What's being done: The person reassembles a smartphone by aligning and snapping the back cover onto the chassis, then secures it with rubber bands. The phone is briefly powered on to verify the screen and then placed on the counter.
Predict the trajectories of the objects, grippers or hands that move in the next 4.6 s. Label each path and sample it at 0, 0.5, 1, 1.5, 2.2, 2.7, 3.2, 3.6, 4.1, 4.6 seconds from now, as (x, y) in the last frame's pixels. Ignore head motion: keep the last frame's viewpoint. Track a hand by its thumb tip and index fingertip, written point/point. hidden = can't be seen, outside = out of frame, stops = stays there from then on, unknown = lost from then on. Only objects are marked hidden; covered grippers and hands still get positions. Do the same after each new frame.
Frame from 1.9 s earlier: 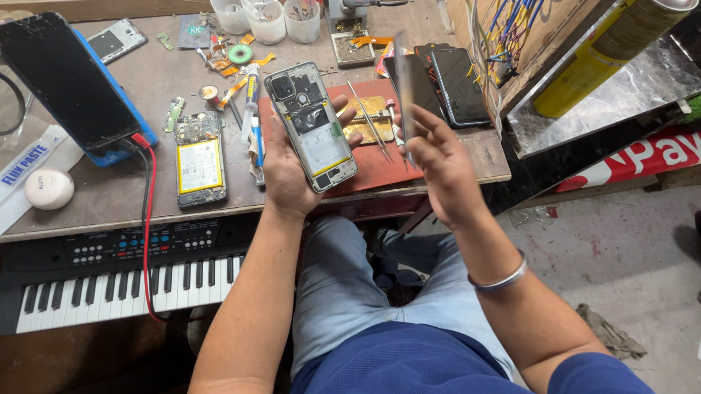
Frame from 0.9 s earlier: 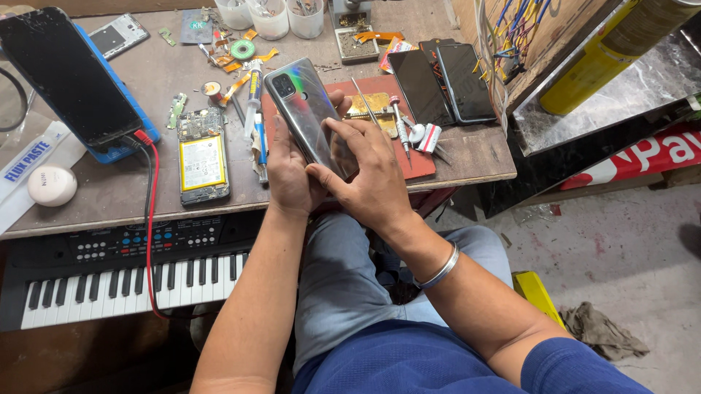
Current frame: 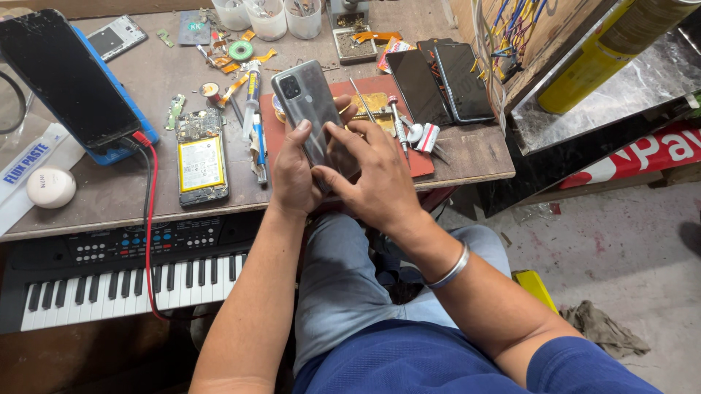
smartphone: (313, 120) (339, 139) (359, 116) (361, 130) (341, 124) (343, 124) (345, 125) (345, 125) (345, 125) (375, 153)
silver phone back cover: (313, 118) (339, 139) hidden hidden hidden hidden hidden hidden hidden hidden
left hand: (305, 123)/(340, 103) (330, 134)/(345, 95) (377, 147)/(341, 97) (360, 137)/(349, 107) (336, 128)/(328, 111) (339, 129)/(332, 111) (339, 129)/(332, 114) (340, 130)/(332, 115) (341, 131)/(333, 116) (368, 162)/(366, 143)
right hand: (318, 172)/(330, 124) (353, 110)/(352, 80) (350, 142)/(371, 89) (378, 112)/(375, 73) (363, 141)/(377, 110) (365, 142)/(376, 116) (366, 143)/(382, 118) (367, 142)/(375, 117) (368, 142)/(380, 115) (399, 150)/(412, 112)

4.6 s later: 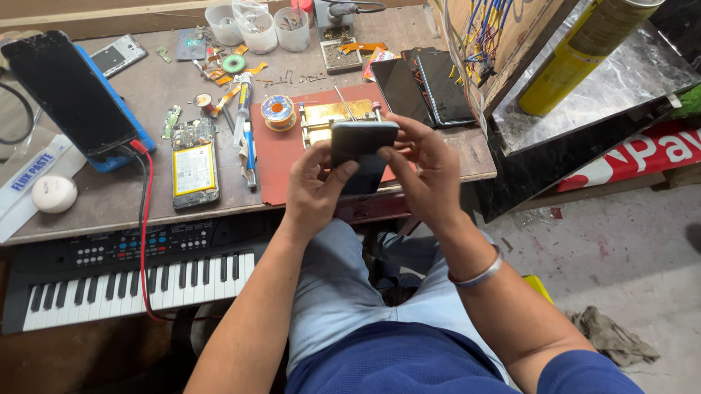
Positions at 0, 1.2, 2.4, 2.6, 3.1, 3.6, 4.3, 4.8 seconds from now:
smartphone: (360, 156) (446, 233) (496, 196) (507, 202) (549, 216) (546, 221) (544, 220) (536, 264)
left hand: (355, 166)/(352, 147) (436, 246)/(453, 219) (500, 216)/(496, 182) (508, 224)/(503, 189) (546, 235)/(543, 190) (546, 232)/(535, 191) (514, 211)/(517, 198) (510, 279)/(523, 253)
right hand: (383, 153)/(393, 116) (455, 235)/(456, 214) (505, 265)/(520, 247) (516, 268)/(533, 256) (553, 290)/(571, 276) (556, 271)/(575, 255) (588, 255)/(592, 239) (576, 261)/(581, 233)

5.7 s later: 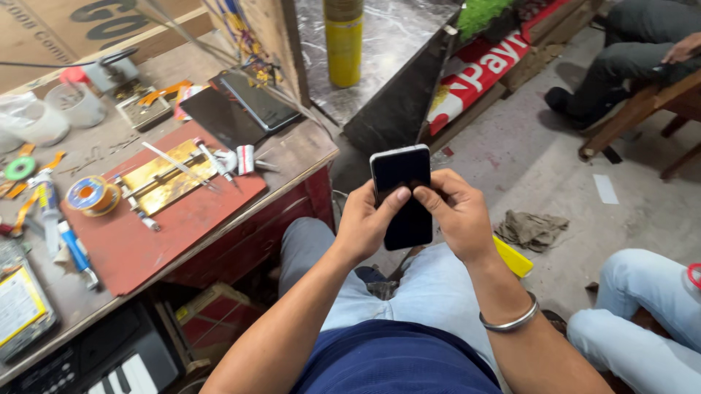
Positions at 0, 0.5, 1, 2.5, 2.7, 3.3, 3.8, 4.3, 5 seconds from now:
smartphone: (403, 197) (380, 181) (439, 212) (393, 26) (382, 44) hidden hidden (361, 85) (380, 92)
bunch of yellow rubber bands: hidden hidden hidden hidden hidden hidden (452, 100) (459, 93) (449, 118)
left hand: (403, 193)/(407, 186) (376, 176)/(382, 167) (425, 239)/(432, 225) (407, 42)/(398, 30) (393, 59)/(383, 43) (363, 102)/(353, 94) (362, 113)/(352, 106) (379, 101)/(372, 92) (392, 105)/(387, 97)
right hand: (418, 194)/(416, 188) (416, 213)/(411, 200) (468, 175)/(477, 151) (458, 124)/(458, 122) (449, 106)/(454, 96) (439, 99)/(443, 94) (448, 94)/(452, 94) (463, 87)/(457, 89) (465, 123)/(453, 121)

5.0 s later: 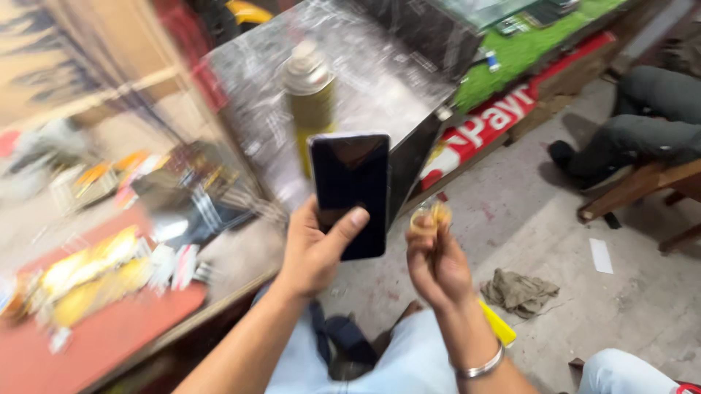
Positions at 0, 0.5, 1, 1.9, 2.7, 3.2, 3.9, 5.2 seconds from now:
smartphone: (350, 195) (30, 365) (31, 377) (70, 329) (95, 338) (52, 338) (131, 336) (87, 337)
bunch of yellow rubber bands: (429, 218) (163, 241) (172, 215) (108, 262) stops
yellow rubber band: hidden hidden hidden (151, 253) (114, 311) (78, 320) (110, 338) (61, 352)
left hand: (361, 214)/(359, 199) (62, 368)/(42, 346) (60, 378)/(23, 350) (69, 341)/(102, 311) (125, 352)/(119, 334) (86, 348)/(80, 335) outside/(106, 323) (87, 346)/(86, 308)
right hand: (447, 222)/(435, 218) (172, 236)/(177, 225) (153, 196)/(163, 189) (197, 226)/(194, 233) (112, 386)/(77, 298) (147, 315)/(162, 291) (137, 268)/(135, 225) (133, 290)/(119, 278)

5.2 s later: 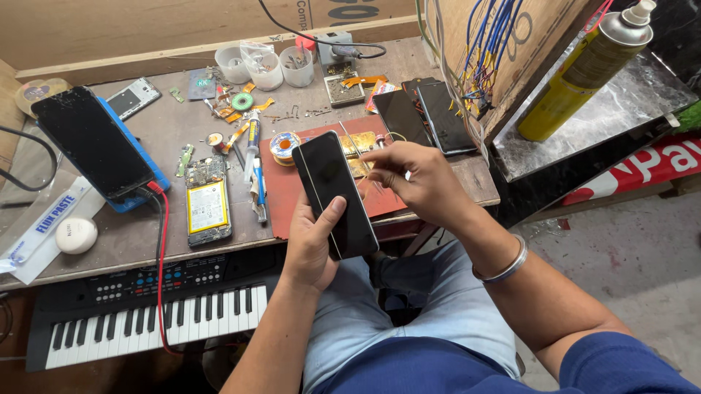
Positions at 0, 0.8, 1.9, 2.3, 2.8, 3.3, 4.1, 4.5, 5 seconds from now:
smartphone: (335, 196) (345, 211) (319, 200) (318, 197) (341, 213) (355, 235) (365, 211) (326, 199) (363, 191)
yellow rubber band: (318, 199) (330, 206) (303, 208) (303, 201) (322, 213) (347, 246) (326, 219) (315, 204) (359, 182)
yellow rubber band: (365, 181) (396, 153) (325, 195) (329, 192) (351, 211) (367, 244) (350, 215) (341, 199) (381, 201)
yellow rubber band: hidden hidden (391, 140) (401, 139) (385, 191) (356, 200) (369, 192) (316, 163) (338, 222)
left hand: (339, 201)/(335, 176) (359, 219)/(347, 197) (304, 200)/(321, 181) (318, 207)/(336, 175) (336, 225)/(357, 184) (360, 246)/(370, 194) (335, 244)/(361, 195) (334, 207)/(330, 170) (257, 201)/(331, 192)
right hand: (374, 175)/(368, 162) (390, 195)/(376, 134) (399, 147)/(395, 138) (402, 136)/(406, 137) (400, 167)/(384, 180) (403, 190)/(378, 184) (391, 198)/(366, 184) (387, 179)/(378, 167) (393, 160)/(387, 130)

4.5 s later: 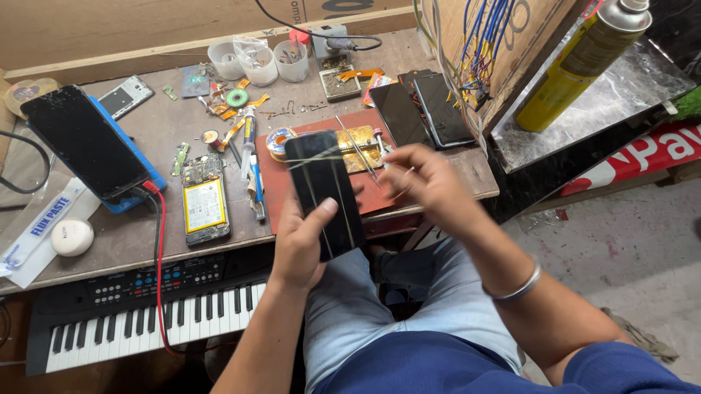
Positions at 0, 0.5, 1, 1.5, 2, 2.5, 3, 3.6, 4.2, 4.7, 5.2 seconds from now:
smartphone: (324, 195) (361, 186) (311, 197) (317, 185) (324, 187) (330, 192) (332, 193) (323, 199) (364, 208) (364, 201) (346, 190)
yellow rubber band: (313, 200) (358, 177) (324, 194) (330, 181) (338, 185) (343, 189) (344, 191) (329, 193) hidden hidden (348, 176)
yellow rubber band: (340, 195) (380, 195) (299, 198) (303, 185) (310, 188) (315, 194) (316, 195) (307, 195) hidden hidden (336, 178)
yellow rubber band: (313, 159) (337, 218) (319, 232) (331, 223) (338, 228) (343, 233) (344, 235) (330, 245) hidden hidden hidden
yellow rubber band: hidden hidden (369, 149) (356, 150) (353, 160) (359, 168) (360, 175) (363, 185) (343, 209) (410, 158) (334, 216)
left hand: (333, 202)/(328, 165) (255, 198)/(329, 188) (278, 200)/(319, 177) (317, 203)/(316, 162) (322, 204)/(335, 168) (325, 210)/(342, 174) (326, 210)/(347, 179) (308, 217)/(341, 185) (363, 224)/(360, 200) (348, 235)/(350, 213) (346, 221)/(337, 189)
right hand: (386, 174)/(377, 162) (392, 153)/(385, 124) (374, 147)/(376, 141) (362, 145)/(363, 148) (360, 163)/(359, 166) (364, 168)/(366, 165) (361, 173)/(366, 172) (379, 157)/(374, 165) (375, 233)/(349, 197) (473, 122)/(426, 122) (359, 258)/(340, 226)

